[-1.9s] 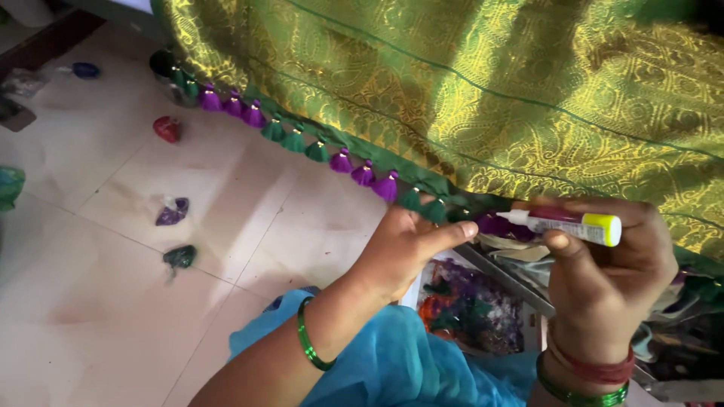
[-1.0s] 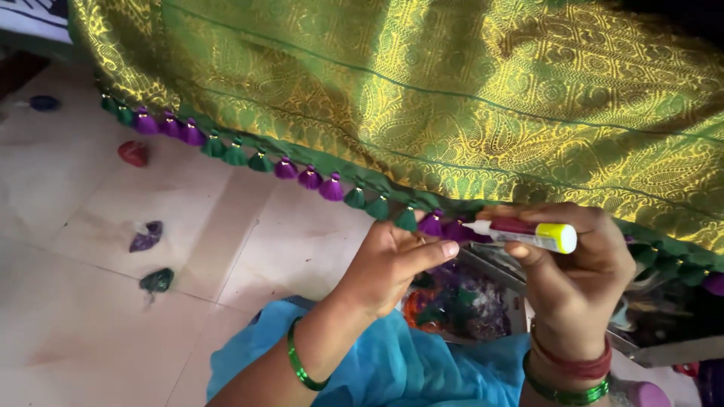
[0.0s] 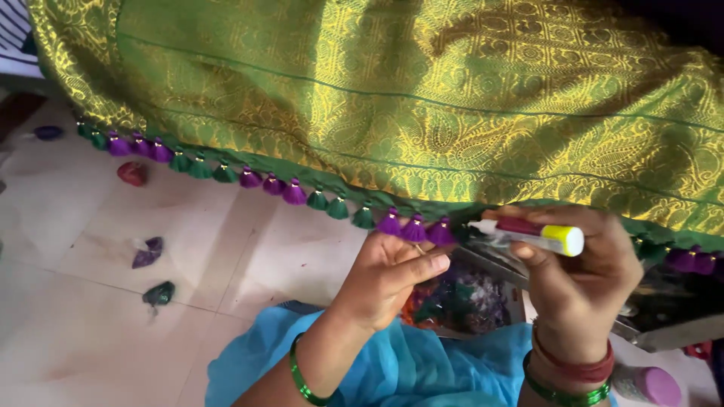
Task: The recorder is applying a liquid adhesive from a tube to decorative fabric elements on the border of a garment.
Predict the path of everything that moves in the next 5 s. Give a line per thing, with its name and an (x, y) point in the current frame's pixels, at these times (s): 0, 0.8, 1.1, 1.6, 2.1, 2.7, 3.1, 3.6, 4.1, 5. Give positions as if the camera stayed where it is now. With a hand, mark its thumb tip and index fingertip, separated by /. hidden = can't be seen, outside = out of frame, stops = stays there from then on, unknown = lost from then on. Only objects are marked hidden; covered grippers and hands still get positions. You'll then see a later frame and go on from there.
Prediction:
white glue tube with yellow end: (532, 234) (564, 235) (538, 241) (559, 240) (617, 242) (581, 258) (616, 254) (593, 255) (580, 259) (632, 260)
green and gold saree with tassels: (396, 113) (411, 107) (408, 108) (408, 108) (424, 108) (439, 110) (454, 106) (455, 106) (461, 106) (466, 110)
left hand: (440, 263)/(409, 287) (467, 268)/(478, 248) (471, 270)/(478, 215) (468, 270)/(473, 217) (487, 277)/(501, 244) (504, 289)/(520, 262) (464, 255)/(473, 272) (465, 256)/(490, 264) (474, 259)/(514, 247) (475, 258)/(510, 250)
right hand: (512, 239)/(534, 229) (546, 239)/(570, 224) (522, 247)/(547, 228) (546, 243)/(569, 230) (607, 244)/(632, 233) (559, 263)/(583, 250) (604, 259)/(631, 249) (575, 258)/(603, 249) (564, 261)/(588, 249) (605, 262)/(637, 257)

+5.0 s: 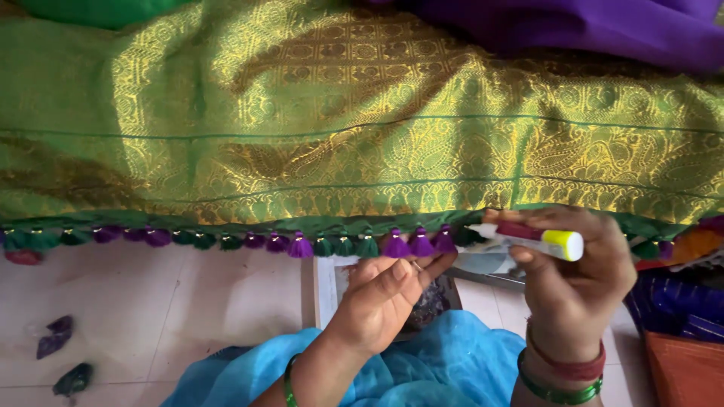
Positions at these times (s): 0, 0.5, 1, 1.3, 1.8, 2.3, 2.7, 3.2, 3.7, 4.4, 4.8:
white glue tube with yellow end: (529, 237) (511, 240) (535, 244) (559, 244) (554, 252) (566, 256) (589, 259) (596, 269) (585, 276) (601, 288) (625, 289)
green and gold saree with tassels: (362, 124) (369, 125) (379, 126) (393, 123) (413, 126) (418, 130) (419, 132) (430, 137) (425, 142) stops
left hand: (399, 266)/(431, 249) (383, 253)/(439, 223) (389, 253)/(447, 228) (392, 254)/(435, 248) (417, 254)/(468, 250) (426, 255)/(477, 237) (435, 258)/(483, 227) (437, 270)/(470, 266) (453, 269)/(500, 244) (455, 278)/(502, 252) (473, 279)/(515, 255)
right hand: (509, 244)/(533, 234) (495, 245)/(516, 233) (522, 247)/(547, 240) (540, 248)/(566, 238) (537, 259)/(562, 248) (551, 259)/(574, 252) (573, 261)/(602, 253) (580, 271)/(608, 258) (568, 277)/(599, 264) (590, 290)/(621, 280) (615, 290)/(647, 286)

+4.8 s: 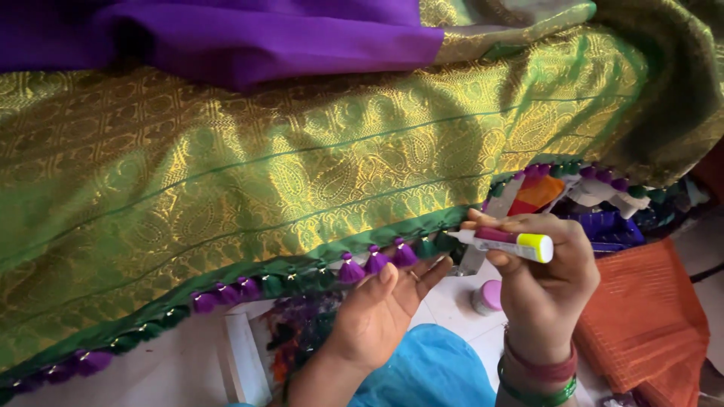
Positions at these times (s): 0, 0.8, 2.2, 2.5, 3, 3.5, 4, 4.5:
white glue tube with yellow end: (503, 242) (523, 248) (589, 255) (569, 255) (596, 251) (628, 261) (675, 271) (588, 229)
green and gold saree with tassels: (311, 156) (311, 159) (358, 145) (361, 145) (366, 140) (387, 133) (356, 131) (351, 124)
left hand: (385, 269)/(417, 237) (398, 272)/(432, 233) (453, 276)/(480, 222) (451, 277)/(484, 230) (451, 282)/(485, 224) (426, 271)/(464, 222) (445, 170)/(484, 170) (529, 236)/(529, 217)
right hand: (497, 245)/(518, 234) (514, 249)/(533, 240) (596, 260)/(610, 248) (561, 260)/(587, 248) (582, 253)/(611, 245) (622, 260)/(651, 252) (664, 275)/(684, 269) (576, 239)/(599, 214)

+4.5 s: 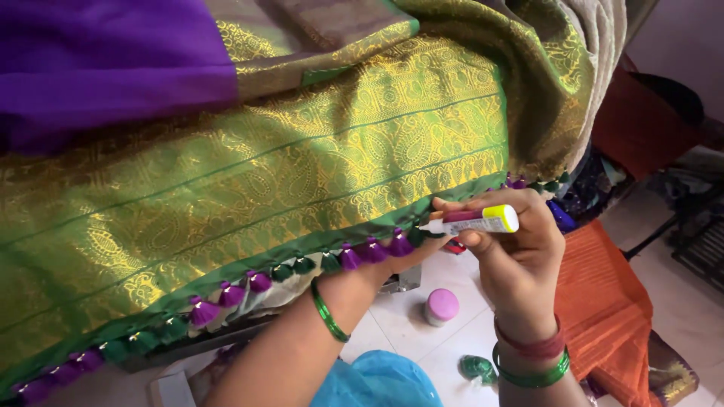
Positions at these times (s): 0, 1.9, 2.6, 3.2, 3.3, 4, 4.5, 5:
white glue tube with yellow end: (473, 222) (492, 217) (519, 206) (537, 201) (540, 200) (550, 198) (582, 202) (663, 220)
green and gold saree with tassels: (271, 161) (277, 160) (279, 159) (280, 158) (281, 158) (283, 156) (278, 156) (316, 136)
left hand: (451, 236)/(450, 219) (437, 204)/(460, 200) (420, 186)/(457, 186) (426, 190)/(464, 183) (425, 190)/(464, 183) (414, 185)/(458, 175) (408, 189)/(443, 178) (484, 193)/(488, 175)
right hand: (465, 232)/(480, 207) (476, 224)/(494, 205) (505, 210)/(524, 197) (525, 202)/(544, 193) (527, 200)/(545, 194) (542, 198)/(563, 192) (569, 203)/(590, 197) (653, 218)/(674, 217)

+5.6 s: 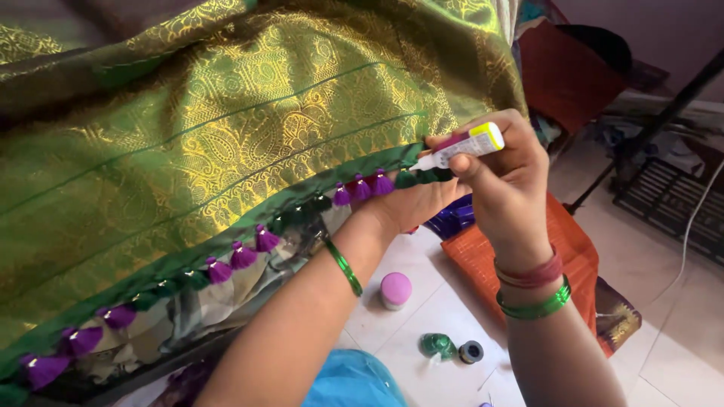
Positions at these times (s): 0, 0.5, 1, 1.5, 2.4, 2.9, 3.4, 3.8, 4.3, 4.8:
white glue tube with yellow end: (462, 148) (454, 156) (469, 153) (474, 151) (486, 152) (486, 156) (485, 160) (511, 154) (526, 150) (534, 152)
left hand: (458, 184)/(465, 160) (448, 184)/(456, 165) (466, 196)/(453, 153) (452, 199)/(467, 176) (440, 186)/(468, 169) (418, 152)/(457, 154) (430, 163)/(458, 150) (428, 159)/(459, 155) (432, 168)/(456, 149) (414, 149)/(457, 141)
right hand: (455, 156)/(468, 135) (441, 168)/(455, 145) (458, 160)/(476, 143) (460, 159)/(479, 142) (475, 155)/(493, 140) (471, 163)/(487, 147) (479, 163)/(493, 148) (501, 158)/(518, 145) (513, 154)/(532, 144) (524, 156)/(543, 144)

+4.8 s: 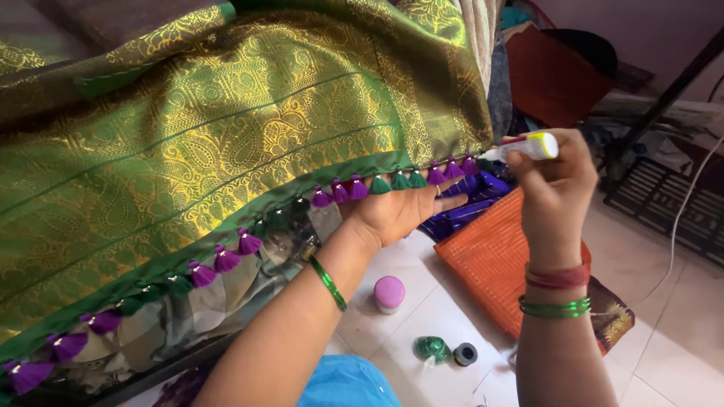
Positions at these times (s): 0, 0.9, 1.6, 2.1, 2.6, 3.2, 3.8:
white glue tube with yellow end: (521, 149) (531, 132) (545, 135) (527, 139) (548, 130) (532, 135) (534, 140)
green and gold saree with tassels: (223, 136) (234, 130) (240, 124) (239, 122) (239, 124) (237, 123) (234, 127)
left hand: (405, 149)/(447, 140) (450, 100)/(505, 85) (442, 105)/(499, 97) (445, 111)/(499, 98) (443, 112)/(497, 102) (440, 115)/(494, 104) (433, 122)/(487, 111)
right hand: (513, 153)/(530, 142) (534, 133)/(546, 126) (534, 136)/(558, 130) (517, 143)/(540, 132) (538, 130)/(558, 126) (523, 136)/(546, 129) (518, 146)/(541, 136)

